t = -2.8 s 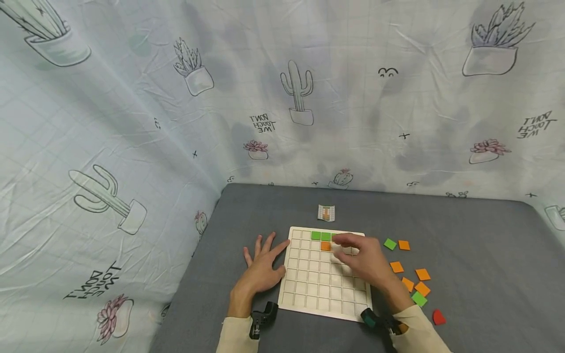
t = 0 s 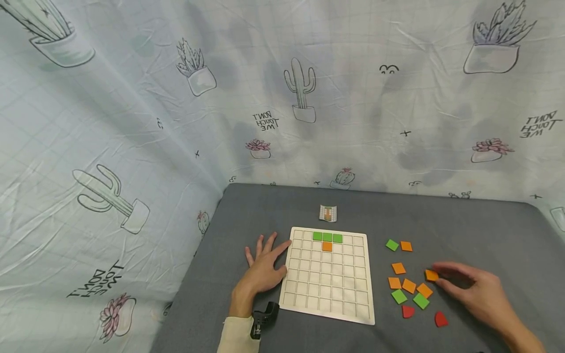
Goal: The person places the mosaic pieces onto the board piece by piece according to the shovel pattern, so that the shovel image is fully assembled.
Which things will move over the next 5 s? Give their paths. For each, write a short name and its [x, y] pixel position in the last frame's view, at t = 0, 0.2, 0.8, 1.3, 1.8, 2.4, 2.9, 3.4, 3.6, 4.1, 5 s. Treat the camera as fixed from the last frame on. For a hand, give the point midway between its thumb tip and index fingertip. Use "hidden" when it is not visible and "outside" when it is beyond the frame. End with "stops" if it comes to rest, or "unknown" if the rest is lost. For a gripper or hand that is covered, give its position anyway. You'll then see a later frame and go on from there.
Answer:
orange square mosaic tile: [432, 276] [434, 277] [426, 277] [402, 260] [374, 249] [350, 247] [338, 250] [331, 254] [329, 256] stops
right hand: [434, 276] [438, 279] [430, 278] [405, 262] [377, 250] [352, 249] [339, 251] [331, 255] [329, 257] [325, 260] [323, 260]

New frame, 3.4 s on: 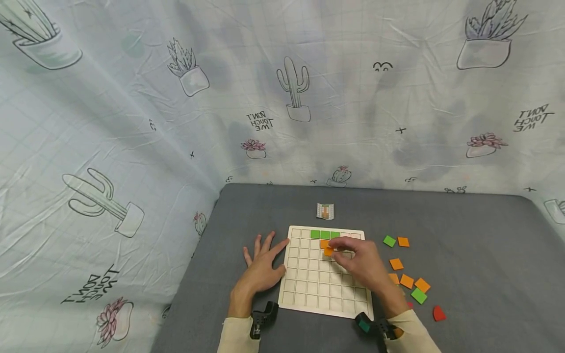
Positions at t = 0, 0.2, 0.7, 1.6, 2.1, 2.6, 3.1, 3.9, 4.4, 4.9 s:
right hand: [329, 253] [327, 255] [323, 257] [321, 258] [320, 258] [330, 257] [370, 265] [441, 291] [445, 294] [427, 289]

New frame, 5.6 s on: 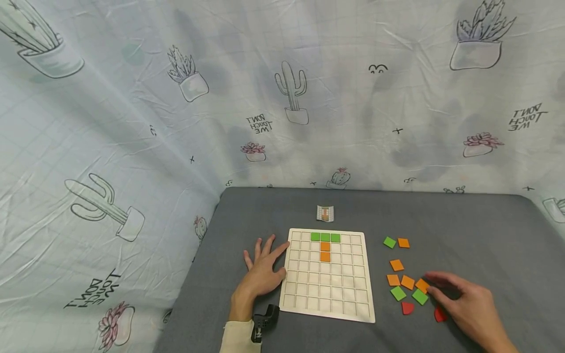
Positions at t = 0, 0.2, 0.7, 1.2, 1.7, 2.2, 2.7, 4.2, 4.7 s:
orange square mosaic tile: [423, 286] [422, 286] [422, 286] [423, 283] [432, 278] [417, 262] [387, 252] [332, 262] [328, 266]
right hand: [426, 285] [425, 287] [423, 290] [424, 290] [436, 281] [420, 265] [390, 256] [332, 264] [327, 268]

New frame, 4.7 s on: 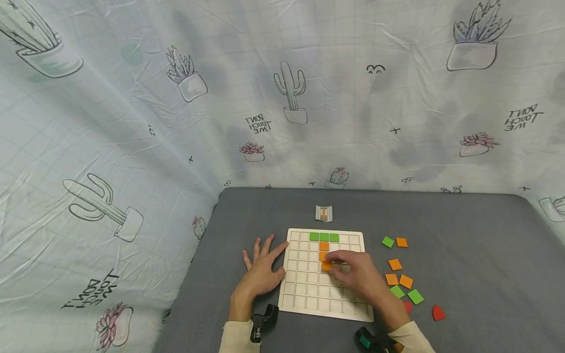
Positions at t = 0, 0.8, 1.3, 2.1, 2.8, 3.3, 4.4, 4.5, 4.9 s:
right hand: [326, 268] [321, 270] [322, 270] [359, 268] [423, 271] [424, 260] [404, 243] stops

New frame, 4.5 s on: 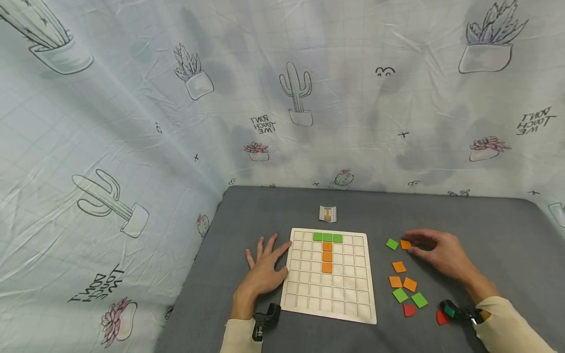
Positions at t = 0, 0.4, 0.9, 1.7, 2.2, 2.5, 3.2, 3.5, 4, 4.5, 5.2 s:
orange square mosaic tile: [406, 244] [406, 245] [406, 245] [411, 246] [427, 255] [425, 262] [403, 270] [385, 270] [363, 269] [344, 271] [330, 280]
right hand: [406, 245] [408, 244] [408, 243] [414, 244] [431, 255] [431, 265] [406, 272] [388, 273] [364, 271] [345, 272] [330, 281]

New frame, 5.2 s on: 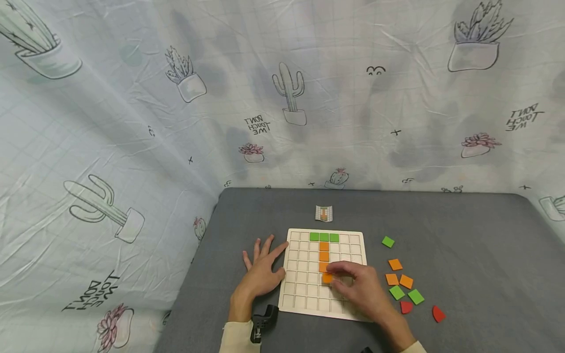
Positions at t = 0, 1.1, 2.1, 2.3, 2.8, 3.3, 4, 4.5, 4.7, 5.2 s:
right hand: [328, 280] [322, 281] [327, 278] [340, 276] [385, 277] [422, 278] [424, 278] [416, 280] [411, 283] [409, 286]

